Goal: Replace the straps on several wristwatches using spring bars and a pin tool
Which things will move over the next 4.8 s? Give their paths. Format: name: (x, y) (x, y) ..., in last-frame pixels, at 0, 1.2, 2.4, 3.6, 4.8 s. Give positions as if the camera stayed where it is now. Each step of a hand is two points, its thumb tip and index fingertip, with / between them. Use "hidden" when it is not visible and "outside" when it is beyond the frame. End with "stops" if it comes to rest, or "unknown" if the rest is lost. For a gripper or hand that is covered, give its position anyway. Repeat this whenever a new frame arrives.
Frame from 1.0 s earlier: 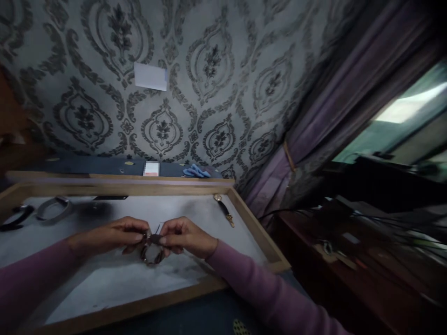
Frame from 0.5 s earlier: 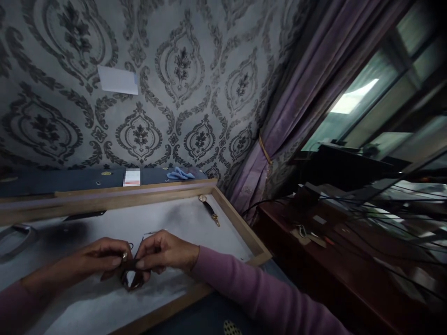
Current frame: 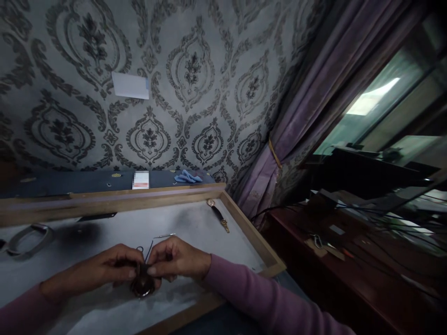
wristwatch with brown leather strap: (142, 282) (130, 289) (130, 279) (132, 272) (135, 265)
left hand: (140, 275)/(144, 282) (143, 268)/(138, 270) (142, 264)/(141, 261) (132, 252)/(128, 258) (144, 268)/(143, 267)
right hand: (146, 276)/(149, 271) (139, 275)/(149, 277) (137, 269)/(145, 261) (142, 269)/(149, 260) (137, 261)/(148, 255)

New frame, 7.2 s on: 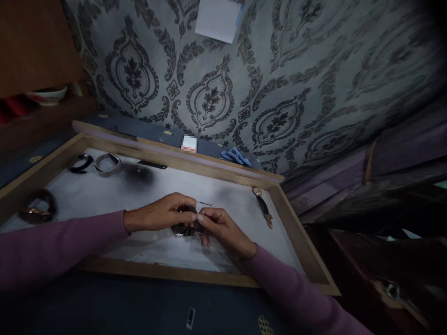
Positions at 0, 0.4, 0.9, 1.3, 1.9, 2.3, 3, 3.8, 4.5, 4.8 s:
left hand: (204, 219)/(194, 225) (199, 214)/(190, 219) (196, 217)/(188, 217) (194, 219)/(188, 220) (191, 215)/(197, 216) (197, 226)/(198, 225) (198, 226)/(191, 224) (197, 228)/(190, 225) (197, 223)/(191, 219) (194, 220)/(190, 216)
right hand: (197, 216)/(196, 229) (199, 220)/(198, 219) (198, 224)/(197, 221) (197, 227)/(197, 223) (201, 225)/(202, 220) (200, 224)/(201, 218) (199, 226)/(202, 224) (198, 225)/(200, 222) (194, 228)/(198, 218) (197, 221)/(195, 214)

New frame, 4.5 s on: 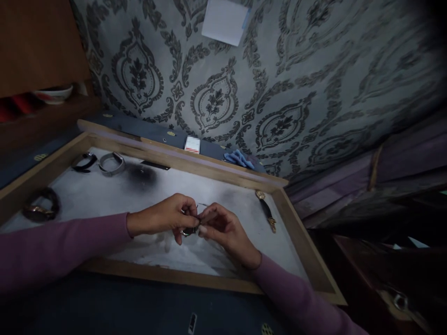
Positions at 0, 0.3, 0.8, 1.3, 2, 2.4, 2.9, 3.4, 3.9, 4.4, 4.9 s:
right hand: (198, 231)/(202, 221) (201, 224)/(198, 217) (199, 224)/(197, 216) (197, 229)/(196, 220) (194, 234)/(194, 221) (194, 233)/(186, 220) (195, 231)/(185, 220) (193, 234)/(194, 213) (196, 231)/(199, 226) stops

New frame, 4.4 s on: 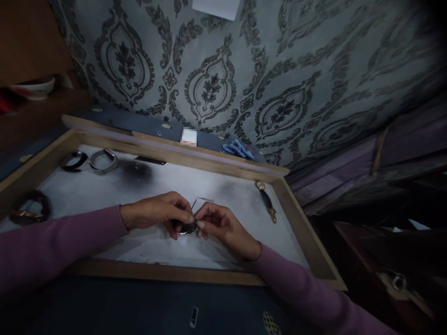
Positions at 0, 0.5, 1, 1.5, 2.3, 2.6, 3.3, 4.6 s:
wristwatch with brown leather strap: (188, 228) (186, 230) (187, 222) (195, 219) (198, 220) (198, 223) (198, 223) (192, 222)
left hand: (195, 222)/(190, 225) (196, 224)/(189, 226) (196, 192)/(196, 220) (190, 225)/(197, 218) (196, 221)/(194, 227) (194, 224)/(194, 227) (192, 223)/(190, 225) (190, 224)/(190, 228)
right hand: (195, 224)/(197, 223) (194, 227)/(197, 224) (198, 229)/(202, 222) (193, 227)/(203, 220) (194, 226)/(199, 219) (193, 231)/(200, 222) (192, 229)/(195, 222) (193, 230)/(191, 211)

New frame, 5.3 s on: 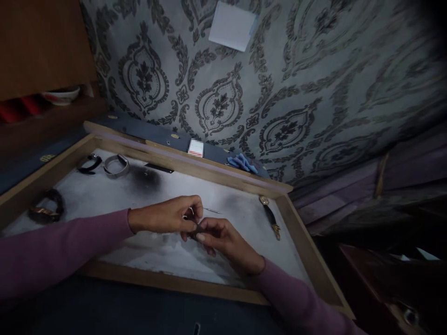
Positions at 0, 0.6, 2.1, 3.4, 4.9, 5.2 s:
wristwatch with brown leather strap: (193, 226) (203, 228) (201, 225) (201, 226) (201, 230) (204, 234)
left hand: (197, 228)/(199, 218) (196, 230)/(203, 231) (198, 226)/(198, 224) (202, 233)/(202, 231) (206, 239)/(202, 236) (202, 238)/(205, 242)
right hand: (197, 236)/(198, 235) (216, 231)/(216, 237) (212, 221)/(212, 230) (210, 225)/(209, 238) (207, 231)/(219, 243) (209, 233)/(222, 244)

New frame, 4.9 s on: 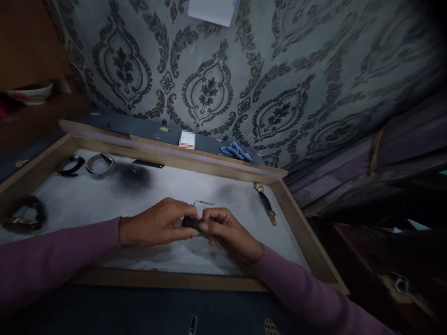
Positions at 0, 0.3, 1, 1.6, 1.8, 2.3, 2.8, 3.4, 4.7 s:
wristwatch with brown leather strap: (192, 224) (194, 229) (193, 229) (192, 234) (191, 235) (195, 224) (193, 227) (194, 223) (196, 232)
right hand: (198, 225)/(211, 235) (199, 227)/(213, 237) (197, 226)/(209, 236) (196, 229)/(195, 233) (195, 232)/(196, 235) (200, 221)/(205, 229) (200, 226)/(203, 234) (207, 221)/(205, 226) (202, 228)/(206, 232)

